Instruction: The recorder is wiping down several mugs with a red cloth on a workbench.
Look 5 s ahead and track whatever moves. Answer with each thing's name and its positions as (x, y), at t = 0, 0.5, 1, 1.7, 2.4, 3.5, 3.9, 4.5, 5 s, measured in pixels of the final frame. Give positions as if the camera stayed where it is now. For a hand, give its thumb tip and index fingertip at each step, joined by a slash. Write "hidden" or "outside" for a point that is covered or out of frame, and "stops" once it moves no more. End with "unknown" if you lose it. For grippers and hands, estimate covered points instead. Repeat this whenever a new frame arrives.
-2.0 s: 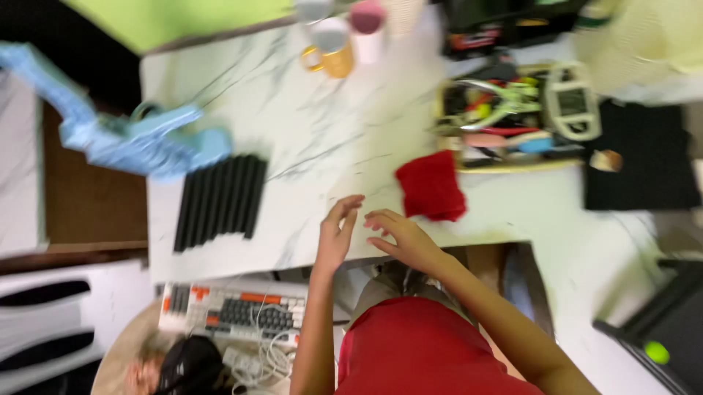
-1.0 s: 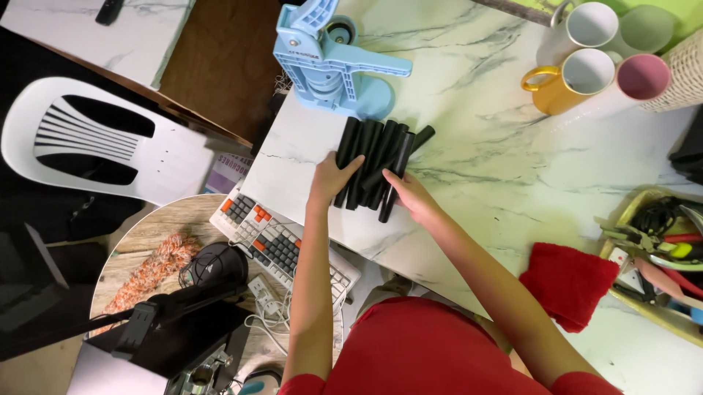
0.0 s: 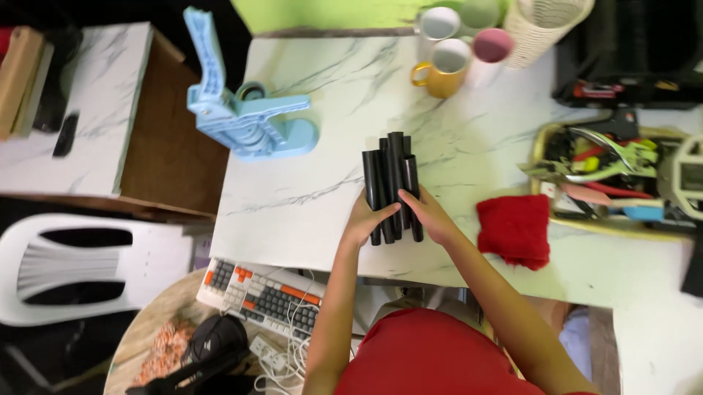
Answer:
bundle of black sticks: (391, 184) (604, 224) outside outside outside outside outside hidden hidden
red cloth: (514, 229) (514, 229) (514, 229) (514, 229) (514, 229) (604, 254) (596, 259) (601, 238) (558, 245)
left hand: (399, 206)/(385, 184) (600, 247)/(593, 218) outside outside outside (550, 240)/(553, 237) (569, 235)/(568, 229) (535, 218)/(521, 199) (511, 252)/(512, 237)
right hand: (404, 191)/(400, 185) (621, 249)/(605, 239) outside outside outside (629, 253)/(621, 233) (636, 267)/(661, 237) (661, 218)/(656, 210) (584, 223)/(572, 219)

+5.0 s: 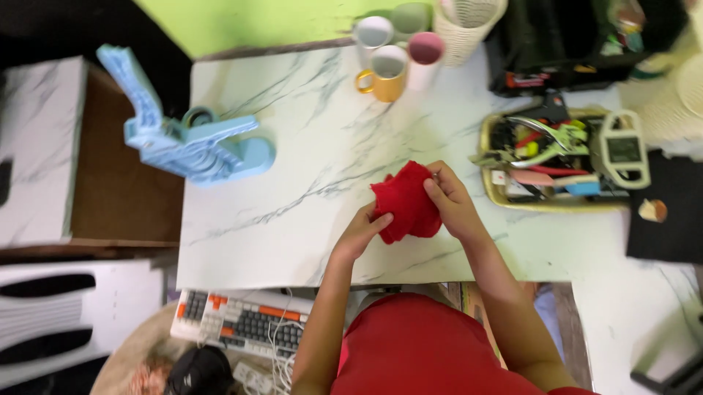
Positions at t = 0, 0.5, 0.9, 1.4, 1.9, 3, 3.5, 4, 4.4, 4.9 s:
red cloth: (406, 202) (306, 244) (344, 242) (350, 203) (374, 157) (416, 144) (398, 117) (431, 176) (411, 176) (402, 160)
gold mug: (388, 74) (388, 74) (388, 74) (388, 74) (388, 74) (382, 73) (374, 108) (398, 154) (381, 143) (364, 164)
left hand: (391, 215)/(397, 203) (287, 264)/(282, 249) (310, 242)/(311, 226) (323, 207)/(323, 191) (383, 169)/(378, 152) (367, 89)/(362, 74) (374, 121)/(382, 118) (365, 147)/(376, 127) (376, 143)/(366, 133) (336, 165)/(356, 149)
right hand: (428, 180)/(420, 179) (322, 222)/(320, 203) (348, 231)/(338, 205) (381, 197)/(376, 175) (401, 153)/(375, 148) (433, 123)/(429, 108) (389, 114)/(388, 86) (403, 136)/(381, 153) (420, 140)/(407, 138) (392, 139)/(389, 106)

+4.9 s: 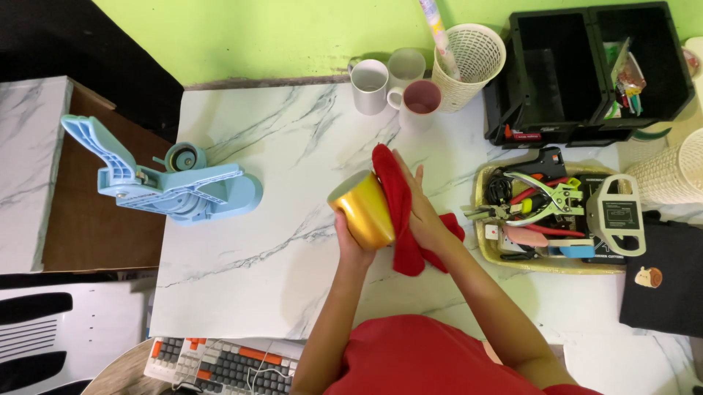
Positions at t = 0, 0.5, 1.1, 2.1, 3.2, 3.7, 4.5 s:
red cloth: (403, 214) (392, 224) (448, 205) (406, 240) (391, 248) (416, 266) (415, 253)
gold mug: (364, 210) (354, 197) (402, 235) (386, 207) (383, 204) (368, 210) (369, 201)
left hand: (335, 211)/(356, 192) (318, 197)/(361, 175) (416, 267)/(394, 206) (390, 219)/(399, 202) (388, 239)/(394, 202) (358, 196)/(362, 175) (343, 182)/(377, 190)
right hand: (393, 196)/(390, 160) (395, 238)/(400, 234) (425, 203)/(428, 209) (404, 246)/(397, 215) (391, 224)/(380, 196) (380, 252)/(368, 231) (370, 231)/(370, 212)

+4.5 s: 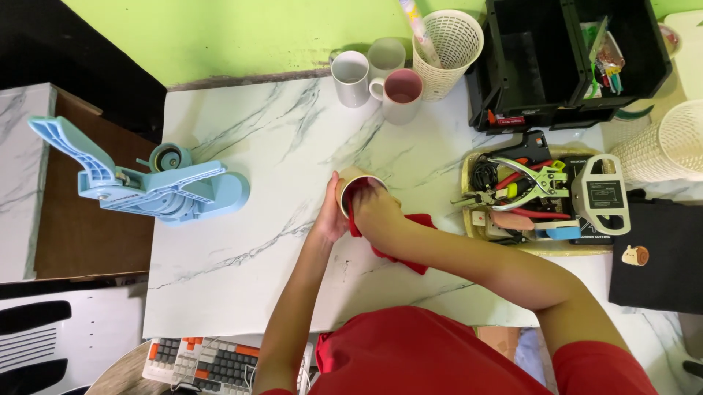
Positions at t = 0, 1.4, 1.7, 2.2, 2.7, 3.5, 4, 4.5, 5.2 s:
red cloth: (406, 241) (412, 232) (396, 249) (401, 246) (362, 227) (417, 228) (405, 247) (411, 235) (398, 231)
gold mug: (358, 192) (356, 193) (362, 193) (358, 194) (343, 187) (356, 190) (354, 189) (360, 193) (323, 188)
left hand: (331, 174)/(366, 181) (335, 170)/(347, 196) (343, 169)/(353, 194) (341, 169)/(344, 196) (317, 164)/(335, 188) (336, 167)/(342, 193) (330, 173)/(339, 191) (334, 176)/(347, 185) (290, 171)/(326, 161)
right hand: (361, 222)/(359, 203) (361, 225)/(356, 215) (365, 231)/(358, 226) (346, 205)/(343, 198) (362, 224)/(350, 215) (358, 208)/(351, 195) (347, 203)/(348, 199) (335, 197)/(332, 185) (402, 215)/(394, 200)

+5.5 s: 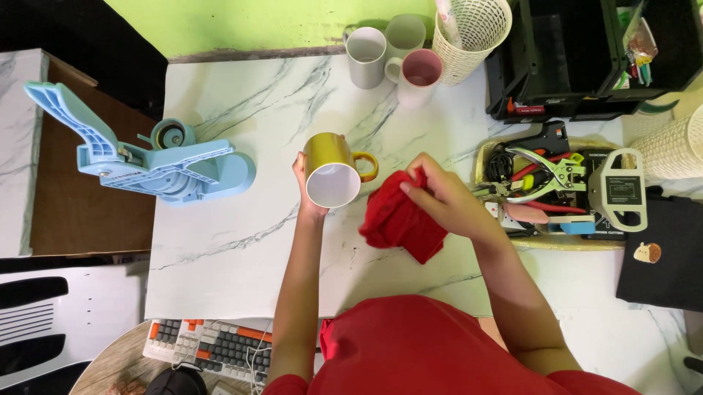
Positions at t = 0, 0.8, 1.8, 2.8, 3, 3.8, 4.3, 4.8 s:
red cloth: (401, 217) (379, 206) (422, 201) (407, 228) (408, 224) (401, 239) (398, 227) (412, 201)
gold mug: (331, 170) (334, 166) (334, 162) (360, 164) (364, 164) (372, 177) (367, 183) (314, 171)
left hand: (298, 150)/(337, 138) (300, 161)/(326, 139) (295, 156)/(327, 140) (342, 150)/(341, 168) (346, 147)/(347, 166) (361, 159)/(365, 134) (339, 182)/(359, 138) (282, 161)/(313, 136)
right hand: (404, 191)/(419, 186) (358, 203)/(374, 183) (426, 181)/(412, 171) (366, 186)/(354, 174) (371, 183)/(360, 175) (377, 199)/(362, 183) (386, 187)/(373, 183) (428, 157)/(419, 148)

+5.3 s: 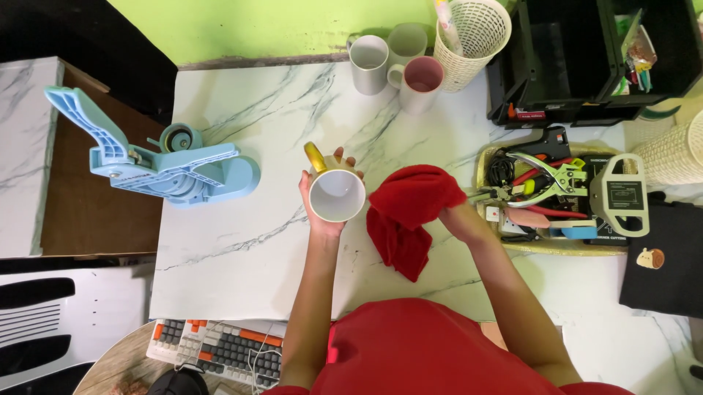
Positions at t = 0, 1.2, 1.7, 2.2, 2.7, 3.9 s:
red cloth: (406, 213) (401, 245) (392, 260) (411, 237) (394, 265) (398, 235)
gold mug: (335, 191) (377, 195) (385, 204) (390, 203) (388, 220) (344, 187)
left hand: (303, 171)/(338, 150) (365, 177)/(368, 164) (367, 210)/(378, 161) (384, 190)/(374, 151) (374, 223)/(381, 178) (309, 170)/(336, 150)
right hand: (429, 185)/(413, 178) (370, 213)/(368, 209) (393, 198)/(381, 186) (382, 221)/(365, 194) (389, 215)/(373, 207) (420, 221)/(405, 210)

